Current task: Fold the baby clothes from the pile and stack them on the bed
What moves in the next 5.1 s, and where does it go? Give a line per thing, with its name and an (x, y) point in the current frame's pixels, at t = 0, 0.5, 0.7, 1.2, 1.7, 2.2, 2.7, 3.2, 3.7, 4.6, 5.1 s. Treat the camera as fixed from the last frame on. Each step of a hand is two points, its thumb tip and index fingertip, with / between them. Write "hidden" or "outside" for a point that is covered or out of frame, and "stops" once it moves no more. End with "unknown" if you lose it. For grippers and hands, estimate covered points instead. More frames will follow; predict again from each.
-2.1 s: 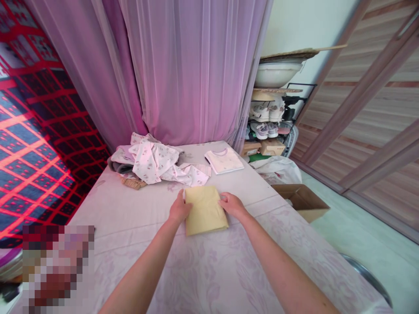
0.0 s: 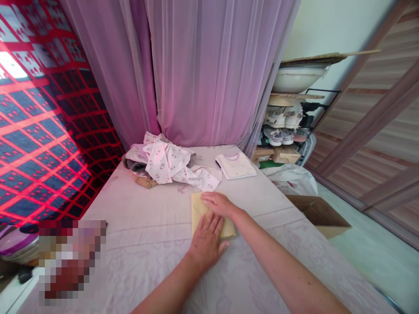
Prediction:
left hand: (229, 242)/(225, 219) (230, 252)/(227, 228) (230, 252)/(226, 227) (230, 251)/(226, 226) (198, 217)/(192, 205) (220, 219)/(221, 209) (227, 217)/(227, 209) (231, 225)/(227, 209) (218, 209)/(220, 201) (213, 213)/(213, 202) (204, 217)/(202, 204)
right hand: (206, 201)/(200, 198) (199, 204)/(195, 197) (196, 204)/(190, 198) (215, 194)/(212, 194) (226, 225)/(227, 214) (236, 227)/(230, 216) (233, 224)/(230, 215) (239, 224)/(234, 225) (230, 228)/(225, 215) (220, 218)/(217, 205) (225, 221)/(223, 210)

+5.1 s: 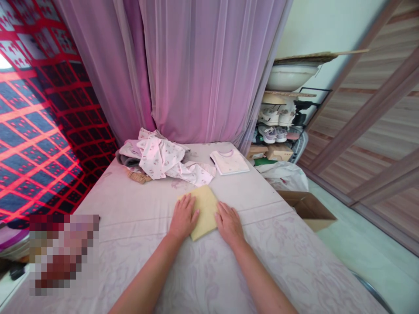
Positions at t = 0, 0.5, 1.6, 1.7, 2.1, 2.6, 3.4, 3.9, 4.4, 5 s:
folded yellow baby garment: (200, 211) (202, 210) (196, 176) (199, 198) (200, 217) (201, 217) (207, 210) (222, 206) (240, 143) (232, 159)
left hand: (197, 210)/(195, 198) (189, 217)/(185, 216) (191, 202)/(200, 186) (203, 220)/(210, 204) (208, 223)/(200, 204) (194, 209)/(191, 202) (201, 199)/(197, 197) (191, 189)/(192, 184) (177, 198)/(179, 196) (177, 198)/(178, 195)
right hand: (217, 213)/(216, 204) (220, 211)/(222, 211) (226, 203)/(224, 198) (233, 204)/(230, 199) (210, 205)/(204, 198) (206, 207)/(204, 198) (221, 194)/(220, 173) (232, 200)/(227, 199) (244, 147)/(246, 146) (237, 160)/(236, 163)

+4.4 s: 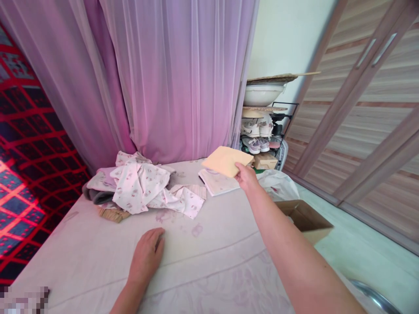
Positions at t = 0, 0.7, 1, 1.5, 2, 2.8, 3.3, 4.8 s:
folded yellow baby garment: (227, 161) (222, 177) (222, 178) (222, 170) (220, 179) stops
right hand: (232, 166)/(234, 164) (227, 178)/(227, 181) (223, 184)/(225, 183) (224, 171)/(224, 167) (230, 175)/(229, 173) (213, 182)/(214, 176) (211, 179)/(214, 175) (216, 175)/(212, 174)

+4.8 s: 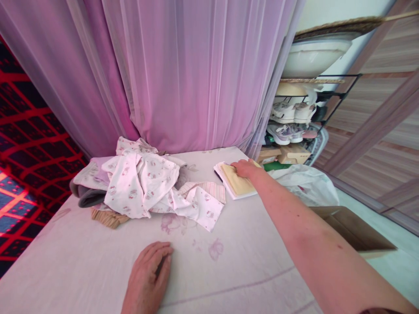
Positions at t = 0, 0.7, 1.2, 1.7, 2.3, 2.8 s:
right hand: (238, 170)/(231, 168) (237, 166)/(234, 167) (236, 165)/(232, 166) (237, 162)/(232, 163) (238, 163)/(233, 164) (224, 174)/(227, 166)

